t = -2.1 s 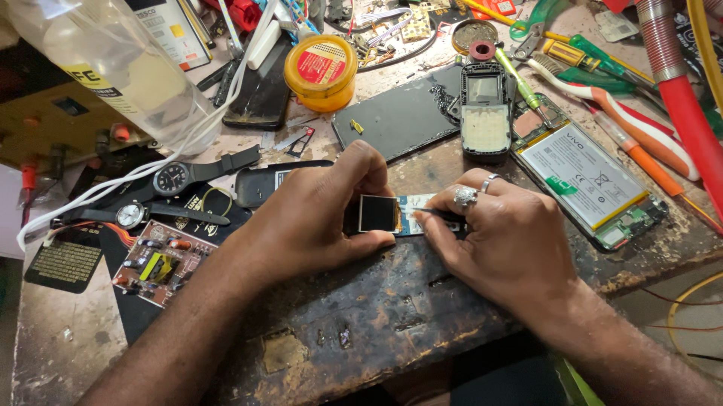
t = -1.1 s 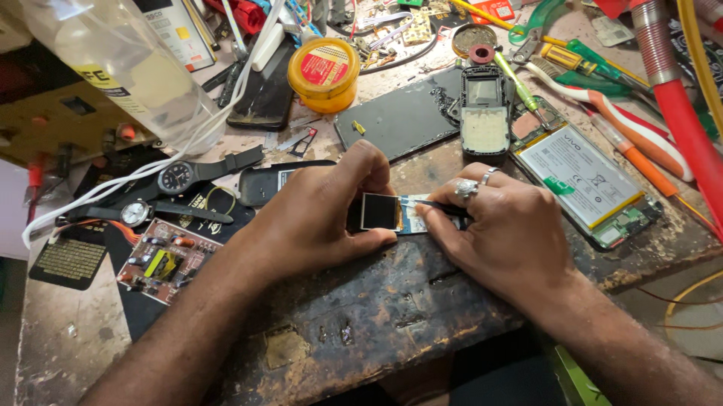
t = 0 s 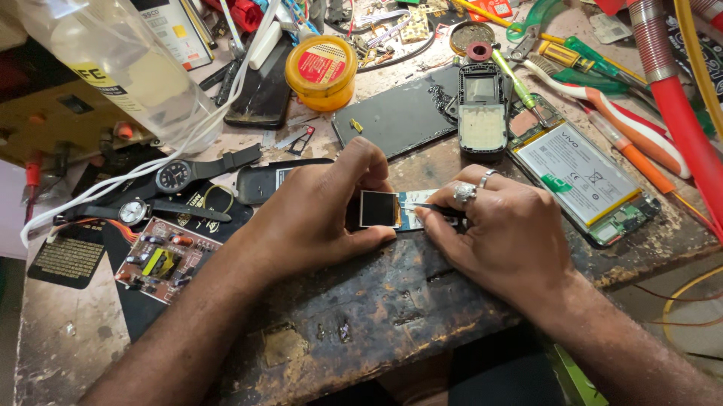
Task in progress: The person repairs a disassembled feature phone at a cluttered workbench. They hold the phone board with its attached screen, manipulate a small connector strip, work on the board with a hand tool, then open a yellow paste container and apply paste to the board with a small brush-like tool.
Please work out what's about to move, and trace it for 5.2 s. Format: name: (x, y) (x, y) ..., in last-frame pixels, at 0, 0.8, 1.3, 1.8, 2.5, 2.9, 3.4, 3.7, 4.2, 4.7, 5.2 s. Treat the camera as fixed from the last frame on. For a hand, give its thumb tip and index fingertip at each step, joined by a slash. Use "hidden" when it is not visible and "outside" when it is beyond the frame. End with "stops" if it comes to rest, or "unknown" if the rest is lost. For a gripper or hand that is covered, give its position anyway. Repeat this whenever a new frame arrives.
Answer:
black metal tweezers: (446, 210) (444, 218) (444, 216) (444, 220) (441, 220) (443, 222) (442, 219) (438, 224) (442, 219) (444, 216) (445, 224)
right hand: (424, 208)/(435, 202) (422, 220)/(431, 210) (422, 218)/(432, 209) (426, 228)/(432, 216) (425, 222)/(428, 214) (426, 226)/(427, 216) (426, 223)/(428, 214) (423, 229)/(425, 218) (430, 226)/(430, 213) (429, 221)/(430, 209) (430, 231)/(430, 217)

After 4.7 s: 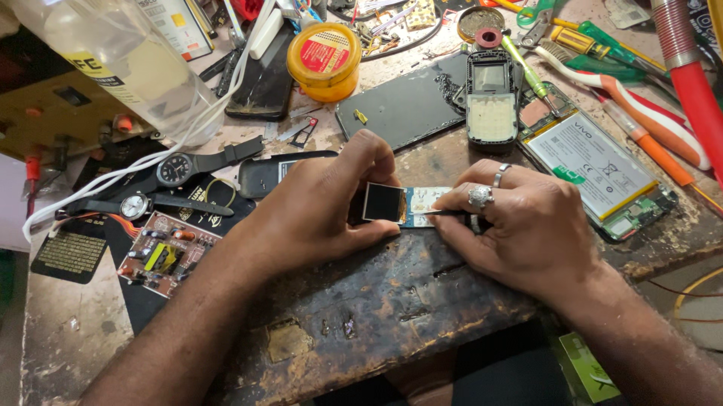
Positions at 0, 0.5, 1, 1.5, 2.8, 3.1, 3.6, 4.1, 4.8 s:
phone circuit board with attached screen: (412, 205) (411, 206) (413, 205) (421, 204) (425, 200) (434, 193) (424, 196) (420, 196) (418, 199)
black metal tweezers: (454, 213) (456, 221) (459, 213) (471, 209) (454, 153) stops
left hand: (395, 235)/(382, 168) (395, 233)/(382, 167) (395, 233)/(396, 179) (418, 230)/(411, 209) (401, 224)/(395, 174) (419, 204)/(398, 176) (409, 201)/(396, 181) (405, 202)/(391, 194) (404, 197)/(389, 181)
right hand: (439, 217)/(439, 205) (440, 227)/(439, 213) (448, 222)/(443, 204) (447, 218)/(451, 200) (429, 225)/(446, 171) (449, 216)/(461, 179) (438, 228)/(454, 182) (438, 233)/(450, 180) (430, 240)/(447, 191)

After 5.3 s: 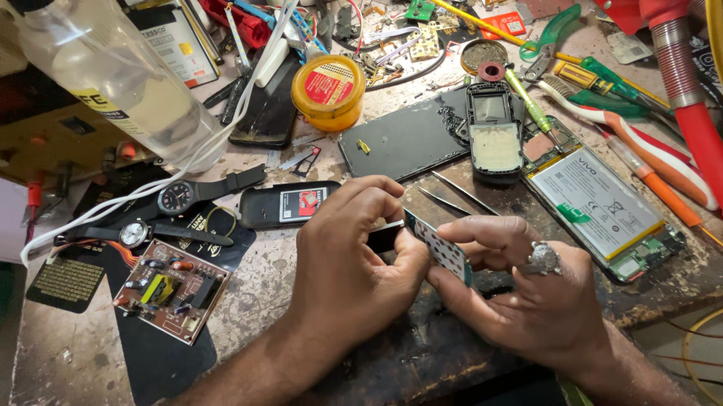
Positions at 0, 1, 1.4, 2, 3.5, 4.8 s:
left hand: (404, 233)/(397, 216) (406, 243)/(398, 232) (404, 246)/(394, 238) (405, 241)/(396, 222) (403, 231)/(389, 221) (405, 248)/(394, 235)

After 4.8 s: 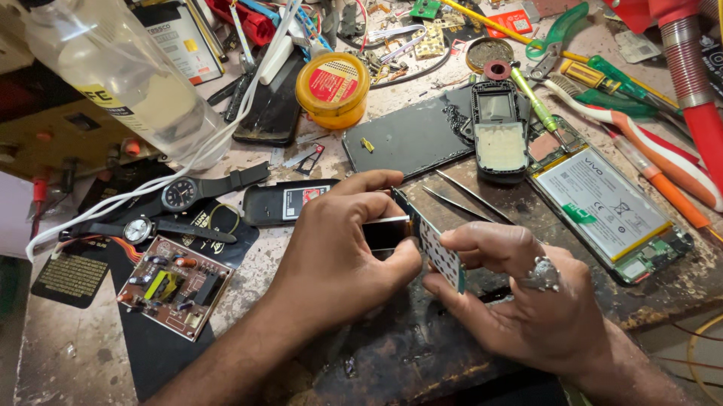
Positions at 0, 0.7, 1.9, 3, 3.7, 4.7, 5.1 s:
phone circuit board with attached screen: (423, 235) (419, 234) (421, 234) (429, 218) (419, 218) (411, 224) (411, 224)
black metal tweezers: (471, 202) (471, 202) (471, 202) (471, 202) (453, 187) (442, 209) (442, 207)
left hand: (409, 247)/(398, 234) (405, 249)/(396, 242) (405, 240)/(394, 237) (412, 246)/(398, 195) (405, 247)/(395, 202) (399, 253)/(391, 207) (398, 251)/(390, 208)
right hand: (434, 287)/(460, 235) (437, 288)/(470, 230) (442, 279)/(471, 223) (453, 247)/(457, 179) (481, 211)/(474, 186) (443, 213)/(434, 190) (445, 215)/(424, 195)

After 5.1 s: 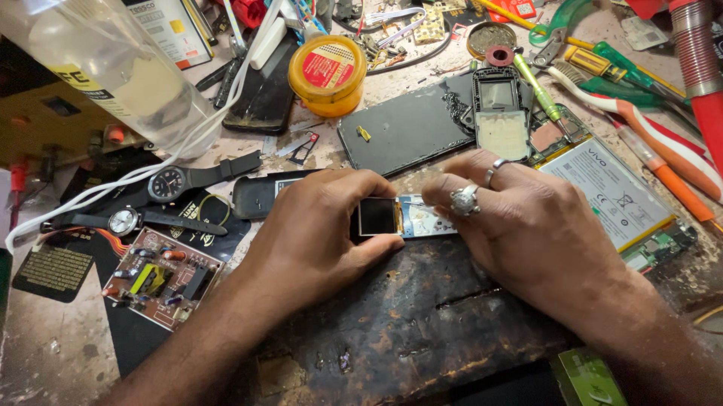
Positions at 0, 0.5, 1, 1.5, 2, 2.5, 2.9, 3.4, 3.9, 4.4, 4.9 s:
black metal tweezers: (441, 198) (441, 197) (440, 195) (429, 203) (429, 193) (426, 205) (431, 193) (427, 209) stops
right hand: (444, 206)/(423, 186) (462, 207)/(422, 190) (416, 245)/(424, 204) (413, 242)/(420, 208) (412, 242)/(419, 204) (409, 241)/(423, 215) (412, 245)/(426, 207) (407, 243)/(428, 218) (415, 239)/(432, 224) (411, 238)/(427, 214) (414, 239)/(436, 222)

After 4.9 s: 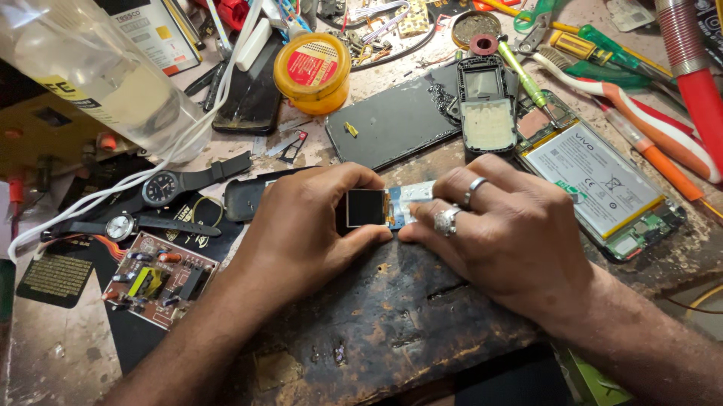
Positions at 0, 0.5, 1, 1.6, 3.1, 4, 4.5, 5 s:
phone circuit board with attached screen: (396, 206) (396, 206) (396, 206) (396, 206) (394, 209) (397, 203) (412, 187) (404, 190)
black metal tweezers: (421, 201) (415, 209) (418, 185) (417, 192) (415, 200) (471, 183) (505, 173) (505, 206)
left hand: (384, 236)/(376, 188) (383, 237)/(374, 188) (380, 237)/(372, 189) (382, 236)/(372, 189) (378, 236)/(370, 190) (382, 234)/(370, 187) (397, 214)/(376, 168) (394, 204)/(379, 191)
right hand: (406, 232)/(428, 213) (404, 234)/(423, 223) (400, 237)/(409, 187) (402, 237)/(415, 202) (398, 239)/(414, 205) (412, 222)/(441, 197) (451, 195)/(492, 169) (449, 219)/(498, 205)

